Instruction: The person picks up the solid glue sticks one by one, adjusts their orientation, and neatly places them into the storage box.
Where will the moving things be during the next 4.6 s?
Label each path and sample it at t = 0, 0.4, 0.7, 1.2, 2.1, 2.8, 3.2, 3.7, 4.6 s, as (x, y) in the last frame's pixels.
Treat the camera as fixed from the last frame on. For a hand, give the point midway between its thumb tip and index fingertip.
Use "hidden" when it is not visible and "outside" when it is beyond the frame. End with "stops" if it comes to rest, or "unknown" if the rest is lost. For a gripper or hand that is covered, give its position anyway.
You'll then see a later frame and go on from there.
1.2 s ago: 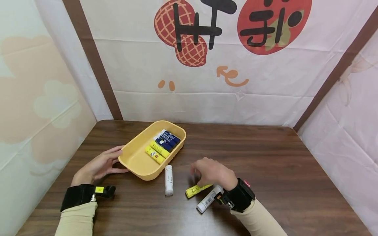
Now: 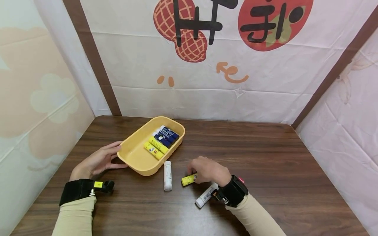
yellow glue stick: (196, 178) (195, 177) (195, 176) (195, 175) (195, 172) (193, 171) (192, 171) (188, 170) (186, 167)
right hand: (186, 178) (186, 178) (185, 178) (183, 176) (184, 174) (183, 172) (182, 171) (178, 170) (176, 167)

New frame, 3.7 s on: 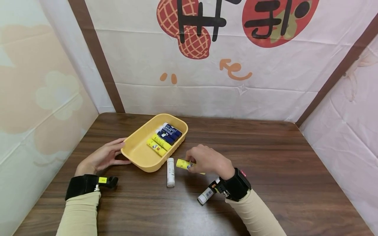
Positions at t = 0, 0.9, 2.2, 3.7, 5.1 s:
yellow glue stick: (191, 167) (189, 164) (181, 161) (173, 158) (167, 156)
right hand: (180, 167) (178, 165) (170, 161) (163, 159) (156, 155)

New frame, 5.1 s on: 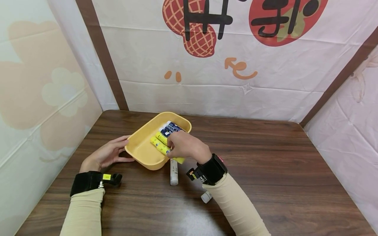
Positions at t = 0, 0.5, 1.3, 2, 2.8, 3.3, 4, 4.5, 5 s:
yellow glue stick: (171, 154) (169, 153) (162, 150) (157, 147) (154, 145) (152, 144) (152, 144) (153, 145) (154, 146)
right hand: (160, 153) (160, 153) (155, 147) (152, 143) (148, 141) (144, 141) stops

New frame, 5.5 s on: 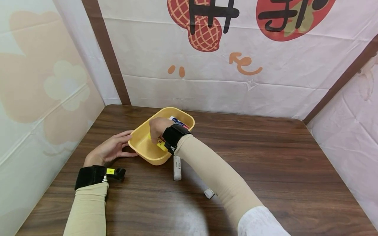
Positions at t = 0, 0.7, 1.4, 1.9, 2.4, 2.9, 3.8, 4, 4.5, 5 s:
right hand: (149, 138) (149, 139) (150, 139) (157, 133) (165, 136) (179, 145) (204, 175) (207, 178) (210, 183) (210, 180)

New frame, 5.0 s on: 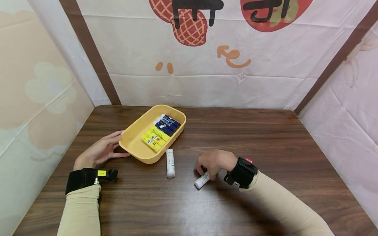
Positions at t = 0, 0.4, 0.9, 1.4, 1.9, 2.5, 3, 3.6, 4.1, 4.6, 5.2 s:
white glue stick with barcode: (207, 176) (207, 175) (206, 174) (204, 173) (198, 168) (196, 163) (194, 160) (192, 158) (191, 155) (189, 153) (186, 151)
right hand: (202, 175) (202, 174) (201, 173) (199, 171) (190, 168) (187, 164) (185, 161) (182, 159) (181, 156) (180, 154) (176, 152)

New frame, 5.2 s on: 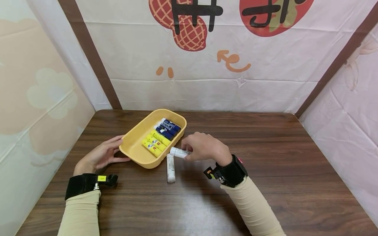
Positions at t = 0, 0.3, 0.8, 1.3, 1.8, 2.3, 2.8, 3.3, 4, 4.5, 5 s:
white glue stick with barcode: (186, 155) (184, 154) (182, 152) (178, 152) (175, 150) (174, 149) (168, 151) (165, 150) (163, 149) (161, 148) (159, 148)
right hand: (177, 156) (176, 155) (173, 153) (169, 153) (168, 152) (166, 151) (161, 151) (157, 151) (156, 150) (154, 149) (151, 149)

